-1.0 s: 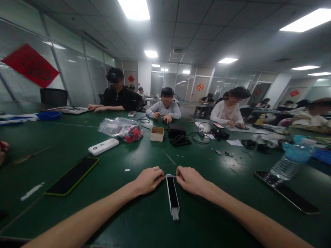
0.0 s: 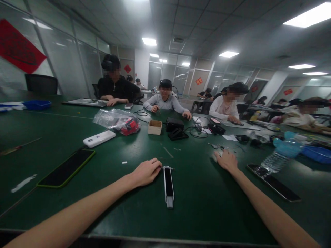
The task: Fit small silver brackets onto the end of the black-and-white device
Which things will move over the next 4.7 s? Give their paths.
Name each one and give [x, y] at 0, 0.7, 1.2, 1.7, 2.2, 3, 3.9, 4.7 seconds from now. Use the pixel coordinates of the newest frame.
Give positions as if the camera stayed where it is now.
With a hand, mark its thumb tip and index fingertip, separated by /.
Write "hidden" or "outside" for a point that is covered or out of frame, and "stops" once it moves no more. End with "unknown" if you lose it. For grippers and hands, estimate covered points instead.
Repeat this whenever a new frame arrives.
bunch of small silver brackets: [216, 147] [216, 147] [211, 153] [205, 158] [197, 166] stops
right hand: [215, 152]/[223, 152] [218, 140]/[223, 143] [206, 144]/[207, 141] [201, 149]/[200, 145] [199, 157]/[197, 149] [207, 165]/[204, 154] [208, 137]/[210, 136] [208, 163]/[206, 165]

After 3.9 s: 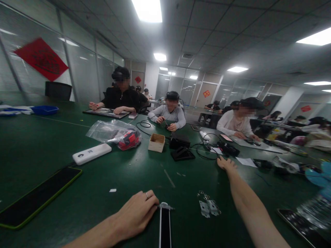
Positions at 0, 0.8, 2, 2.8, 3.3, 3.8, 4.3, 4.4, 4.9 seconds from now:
left hand: [155, 207]/[158, 209] [156, 206]/[158, 206] [155, 208]/[158, 208] [155, 199]/[155, 197] [149, 205]/[151, 202] [152, 207]/[155, 205] [153, 208]/[156, 206] [154, 208]/[156, 206] [156, 206]/[159, 205]
right hand: [219, 158]/[221, 157] [221, 200]/[218, 202] [205, 196]/[206, 199] [157, 198]/[158, 195] [174, 205]/[171, 202] [175, 210]/[173, 208] stops

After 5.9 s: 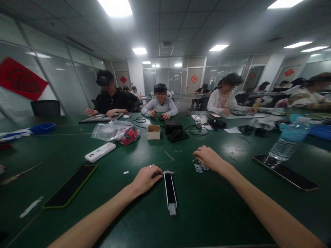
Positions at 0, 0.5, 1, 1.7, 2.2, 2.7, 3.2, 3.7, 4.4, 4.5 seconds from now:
right hand: [197, 157]/[194, 156] [196, 158]/[195, 160] [199, 156]/[198, 156] [200, 160]/[197, 162] [183, 166]/[182, 166] [176, 172]/[173, 173] [176, 172]/[173, 173] [174, 174]/[172, 173] [181, 165]/[177, 162] [189, 156]/[185, 155]

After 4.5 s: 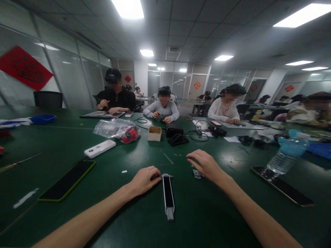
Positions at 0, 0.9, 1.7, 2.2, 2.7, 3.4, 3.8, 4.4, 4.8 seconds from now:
right hand: [190, 161]/[186, 159] [212, 173]/[208, 174] [198, 166]/[199, 167] [188, 171]/[185, 172] [176, 179]/[172, 179] [175, 176]/[172, 177] stops

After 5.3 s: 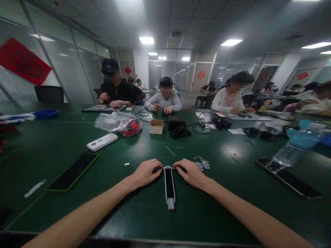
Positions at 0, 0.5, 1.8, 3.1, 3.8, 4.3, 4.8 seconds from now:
right hand: [177, 168]/[173, 168] [178, 170]/[175, 167] [174, 170]/[171, 168] [201, 156]/[199, 157] [202, 153]/[202, 155] [195, 154]/[196, 156] [179, 168]/[176, 167]

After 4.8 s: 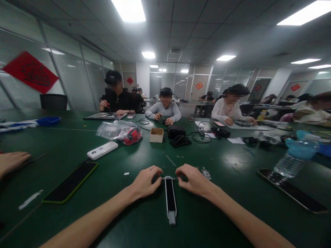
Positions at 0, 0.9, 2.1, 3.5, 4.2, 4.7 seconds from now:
right hand: [180, 180]/[177, 178] [206, 162]/[203, 162] [207, 170]/[207, 169] [167, 179]/[168, 178] [167, 179]/[165, 180] [177, 178]/[176, 179]

